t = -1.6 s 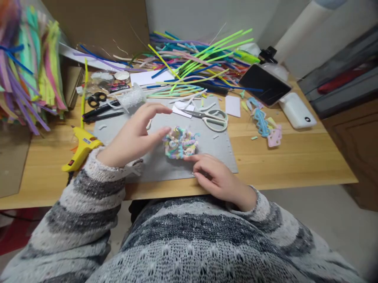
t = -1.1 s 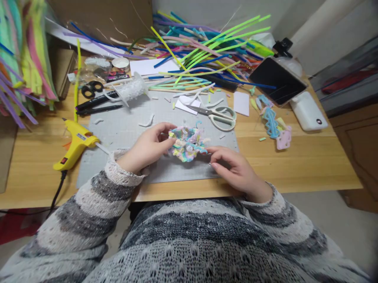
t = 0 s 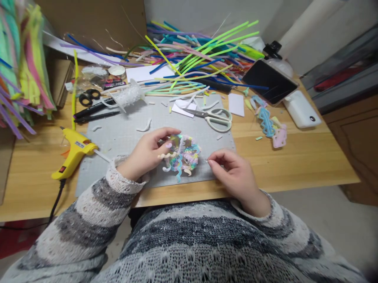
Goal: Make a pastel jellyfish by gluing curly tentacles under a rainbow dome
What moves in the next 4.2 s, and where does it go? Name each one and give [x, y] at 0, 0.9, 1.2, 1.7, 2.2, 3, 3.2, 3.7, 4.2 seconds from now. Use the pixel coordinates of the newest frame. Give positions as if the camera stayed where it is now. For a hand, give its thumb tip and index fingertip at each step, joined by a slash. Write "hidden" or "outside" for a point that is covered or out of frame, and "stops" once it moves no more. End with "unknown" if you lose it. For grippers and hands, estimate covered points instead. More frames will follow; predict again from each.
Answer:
left hand: [175, 143]/[180, 134] [178, 145]/[181, 135] [177, 145]/[181, 135] [177, 145]/[180, 135] [178, 144]/[181, 135] [179, 144]/[180, 135] [179, 156]/[181, 127] [194, 164]/[203, 161] [189, 148]/[191, 140]
right hand: [209, 161]/[208, 165] [196, 154]/[194, 157] [195, 153]/[194, 156] [193, 150]/[191, 155] [191, 148]/[191, 155] [191, 148]/[191, 153] [192, 148]/[190, 153] [190, 148]/[188, 150] [191, 146]/[190, 149]

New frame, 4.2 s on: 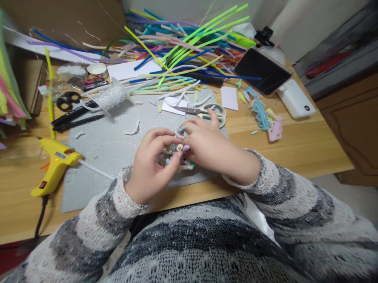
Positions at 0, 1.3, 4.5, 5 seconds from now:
pastel pipe-cleaner jellyfish: [176, 153] [178, 154] [183, 153] [185, 153]
left hand: [181, 151]/[182, 143] [180, 174]/[166, 122] [181, 168]/[158, 122] [181, 169]/[158, 122]
right hand: [184, 147]/[183, 150] [186, 154]/[186, 153] [185, 150]/[189, 147] [189, 149]/[190, 146]

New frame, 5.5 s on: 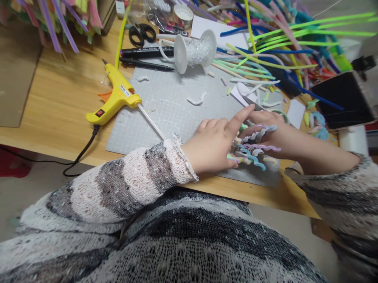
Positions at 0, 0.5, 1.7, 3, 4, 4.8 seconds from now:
pastel pipe-cleaner jellyfish: [245, 145] [244, 145] [244, 145] [241, 142] [255, 131] [261, 123]
left hand: [237, 158]/[257, 101] [237, 158]/[257, 100] [234, 160]/[254, 104] [236, 127]/[224, 118] [252, 127]/[239, 117] [252, 123]/[245, 108]
right hand: [238, 143]/[243, 138] [239, 144]/[240, 136] [244, 145]/[242, 138] [329, 114]/[298, 116] [287, 127]/[285, 127] [294, 142]/[303, 141]

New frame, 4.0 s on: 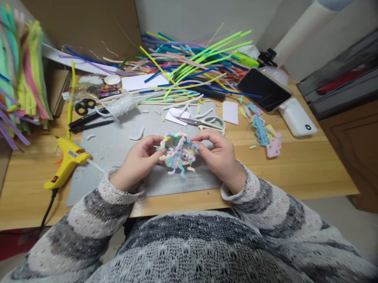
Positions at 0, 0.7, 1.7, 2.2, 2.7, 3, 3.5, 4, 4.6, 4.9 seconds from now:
pastel pipe-cleaner jellyfish: [179, 151] [174, 146] [178, 153] [204, 252] [195, 272] [200, 242] [206, 244] [201, 245] [191, 233] [185, 222]
left hand: [171, 150]/[168, 142] [168, 148]/[163, 137] [176, 164]/[173, 155] [114, 214]/[109, 181] outside [171, 277]/outside [179, 278]/outside [175, 277]/[180, 281] [174, 267]/[175, 265] [176, 260]/[180, 261]
right hand: [194, 142]/[193, 143] [193, 155]/[191, 156] [195, 205]/[175, 114] unknown

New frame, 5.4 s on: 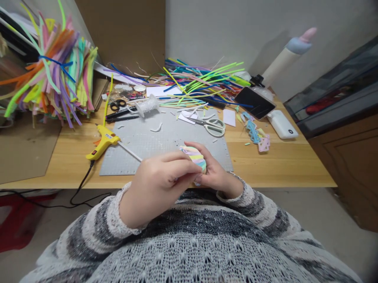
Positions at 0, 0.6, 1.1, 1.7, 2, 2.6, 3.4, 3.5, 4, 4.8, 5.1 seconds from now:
pastel pipe-cleaner jellyfish: [194, 160] [201, 157] [206, 158] [210, 130] [212, 92] hidden hidden hidden [194, 135] [206, 93] [208, 93]
left hand: [195, 172]/[201, 173] [173, 151]/[177, 153] [194, 150]/[193, 138] [197, 133]/[197, 129] [210, 93]/[214, 82] [196, 97]/[214, 96] unknown
right hand: [191, 180]/[185, 144] [220, 163]/[195, 138] [228, 152]/[191, 146] [222, 158]/[207, 104] [223, 115]/[203, 49] unknown

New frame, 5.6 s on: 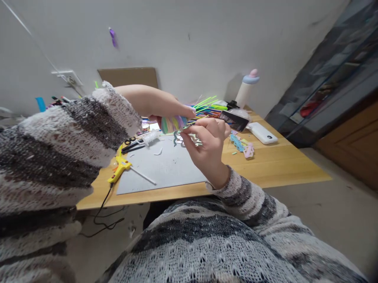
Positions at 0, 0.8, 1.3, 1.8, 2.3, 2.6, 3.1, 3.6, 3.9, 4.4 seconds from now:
pastel pipe-cleaner jellyfish: [175, 124] [175, 122] [177, 120] [175, 118] [178, 121] [175, 130] [176, 158] stops
right hand: [183, 132]/[183, 133] [185, 130]/[186, 132] [190, 126]/[193, 131] [196, 128]/[197, 126] [194, 119]/[195, 123] [190, 124]/[191, 125] [185, 151]/[187, 152] [184, 156]/[183, 156] stops

